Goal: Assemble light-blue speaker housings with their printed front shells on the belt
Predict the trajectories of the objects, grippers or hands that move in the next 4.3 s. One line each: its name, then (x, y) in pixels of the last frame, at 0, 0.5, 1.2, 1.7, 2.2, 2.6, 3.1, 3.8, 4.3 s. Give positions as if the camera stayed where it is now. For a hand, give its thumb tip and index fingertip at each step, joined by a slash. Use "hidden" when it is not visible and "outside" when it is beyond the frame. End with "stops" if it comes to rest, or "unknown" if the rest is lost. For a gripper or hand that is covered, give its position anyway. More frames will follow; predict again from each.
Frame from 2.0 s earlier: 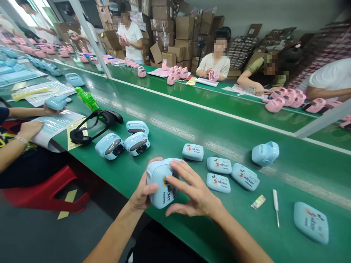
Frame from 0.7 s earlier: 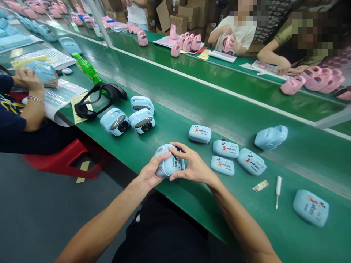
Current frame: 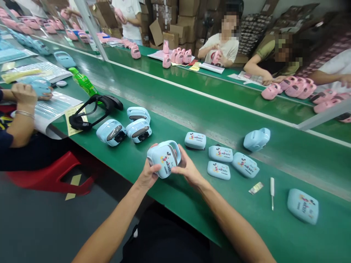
light-blue speaker with handle: (164, 159) (166, 161) (166, 158) (171, 151) (216, 110) (208, 112) stops
light-blue speaker with handle: (257, 140) (257, 140) (257, 140) (257, 140) (257, 140) (257, 140) (251, 130) (173, 162) (176, 163)
Mickey-printed blue front shell: (219, 170) (219, 170) (219, 170) (219, 170) (219, 170) (219, 170) (219, 170) (217, 166) (196, 165)
left hand: (162, 163)/(160, 147) (150, 148)/(164, 151) (150, 151)/(165, 152) (143, 143)/(151, 139) (152, 148)/(152, 140) (154, 146)/(155, 139) (164, 150)/(167, 145) (157, 156)/(164, 150) (168, 154)/(168, 149)
right hand: (169, 169)/(176, 143) (173, 157)/(172, 144) (185, 150)/(171, 152) (185, 140)/(181, 143) (211, 109)/(212, 112) (239, 120)/(230, 114) (244, 123)/(247, 126) (221, 176)/(215, 162) (198, 167)/(196, 157)

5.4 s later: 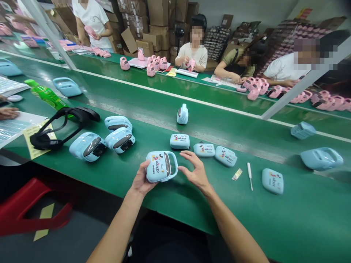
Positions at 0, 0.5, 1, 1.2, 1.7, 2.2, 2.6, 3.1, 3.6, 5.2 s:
light-blue speaker with handle: (161, 167) (160, 170) (161, 170) (161, 171) (160, 159) (160, 165) (162, 165) (162, 166) (160, 164) (202, 120)
light-blue speaker with handle: (321, 159) (321, 159) (321, 159) (321, 159) (321, 159) (321, 159) (321, 159) (321, 159) (321, 159) (294, 142)
Mickey-printed blue front shell: (157, 167) (165, 171) (167, 171) (166, 171) (159, 163) (160, 174) (161, 173) (161, 174) (160, 172) hidden
left hand: (152, 159)/(159, 154) (161, 164)/(157, 157) (164, 165)/(158, 158) (162, 165)/(157, 158) (155, 167)/(148, 155) (143, 158)/(158, 159) (144, 160)/(158, 159) (142, 161)/(158, 160) (145, 150)/(152, 154) (155, 159)/(155, 157)
right hand: (177, 168)/(177, 154) (163, 191)/(157, 159) (164, 189)/(158, 160) (162, 191)/(156, 161) (166, 168)/(169, 152) (170, 160)/(164, 156) (176, 157)/(164, 159) (178, 157)/(164, 159) (170, 151)/(161, 156) (286, 134)/(283, 131)

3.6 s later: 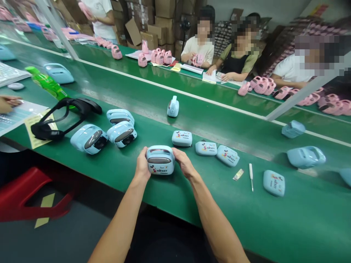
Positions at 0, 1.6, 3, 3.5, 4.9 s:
light-blue speaker with handle: (160, 160) (202, 118) stops
light-blue speaker with handle: (306, 156) (288, 147) (144, 162) (143, 162) (134, 169)
left hand: (147, 146)/(153, 150) (156, 155)/(156, 153) (140, 159)/(137, 152) (141, 157)/(139, 151) (137, 159)/(137, 153)
right hand: (172, 148)/(162, 153) (291, 137)/(287, 134) (184, 148)/(171, 136) (183, 148)/(170, 134) (184, 146)/(174, 133)

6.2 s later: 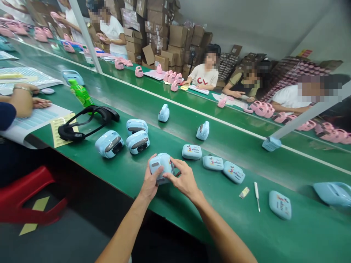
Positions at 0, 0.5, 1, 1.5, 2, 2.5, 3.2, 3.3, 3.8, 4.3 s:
light-blue speaker with handle: (161, 167) (165, 170) (168, 171) (170, 171) (170, 172) (170, 176) (168, 174) (168, 174) (165, 177) (167, 166)
Mickey-printed blue front shell: (168, 168) (166, 169) (165, 171) (169, 171) (174, 174) (169, 181) (175, 175) (175, 176) (171, 179) (171, 168)
left hand: (163, 164)/(156, 155) (163, 161)/(164, 159) (161, 164)/(167, 161) (165, 164)/(167, 162) (171, 167)/(170, 157) (164, 177)/(163, 156) (171, 169)/(165, 160) (172, 170)/(166, 161) (172, 171)/(165, 164) (170, 171)/(160, 156)
right hand: (165, 173)/(167, 158) (173, 172)/(171, 156) (173, 191)/(172, 153) (173, 189)/(173, 155) (171, 195)/(174, 157) (170, 204)/(170, 174) (171, 196)/(169, 164) (172, 197)/(168, 166) (166, 201)/(167, 162) (178, 170)/(178, 158)

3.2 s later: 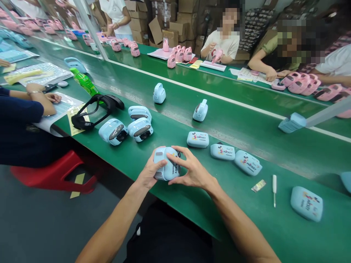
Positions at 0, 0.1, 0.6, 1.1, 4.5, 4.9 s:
light-blue speaker with handle: (167, 163) (167, 164) (164, 166) (168, 155) (240, 119) (240, 119)
Mickey-printed blue front shell: (173, 165) (173, 166) (170, 168) (171, 156) hidden hidden
stack of blue front shells: (292, 123) (292, 123) (292, 123) (292, 123) (291, 108) (220, 171)
left hand: (167, 159)/(165, 149) (169, 160)/(166, 149) (170, 160)/(165, 152) (168, 161)/(160, 144) (181, 157)/(182, 158) (209, 159)/(203, 155)
right hand: (169, 186)/(166, 154) (170, 187)/(165, 156) (164, 189)/(165, 151) (177, 159)/(180, 146) (271, 126)/(269, 118) (209, 165)/(215, 158)

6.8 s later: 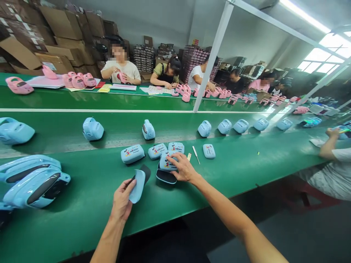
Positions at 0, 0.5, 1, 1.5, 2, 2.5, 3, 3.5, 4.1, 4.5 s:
stack of blue front shells: (168, 167) (168, 167) (168, 166) (168, 166) (170, 168) (171, 165) (168, 165) (165, 166) (166, 168) (157, 167)
blue front shell with black liner: (138, 185) (128, 187) stops
left hand: (139, 180)/(134, 180) (128, 180)/(125, 177) (162, 174)/(159, 169) (162, 168)/(162, 165) (160, 167)/(162, 164) (163, 158)/(161, 159) (159, 162)/(158, 157) (159, 163)/(157, 160) (161, 157)/(156, 155) (150, 161)/(153, 156)
right hand: (172, 172)/(165, 158) (172, 171)/(166, 154) (171, 169)/(166, 151) (170, 166)/(166, 147) (175, 158)/(175, 154) (178, 156)/(179, 155) (173, 162)/(176, 153) (172, 164)/(175, 153) (173, 165)/(173, 157) (188, 156)/(179, 157)

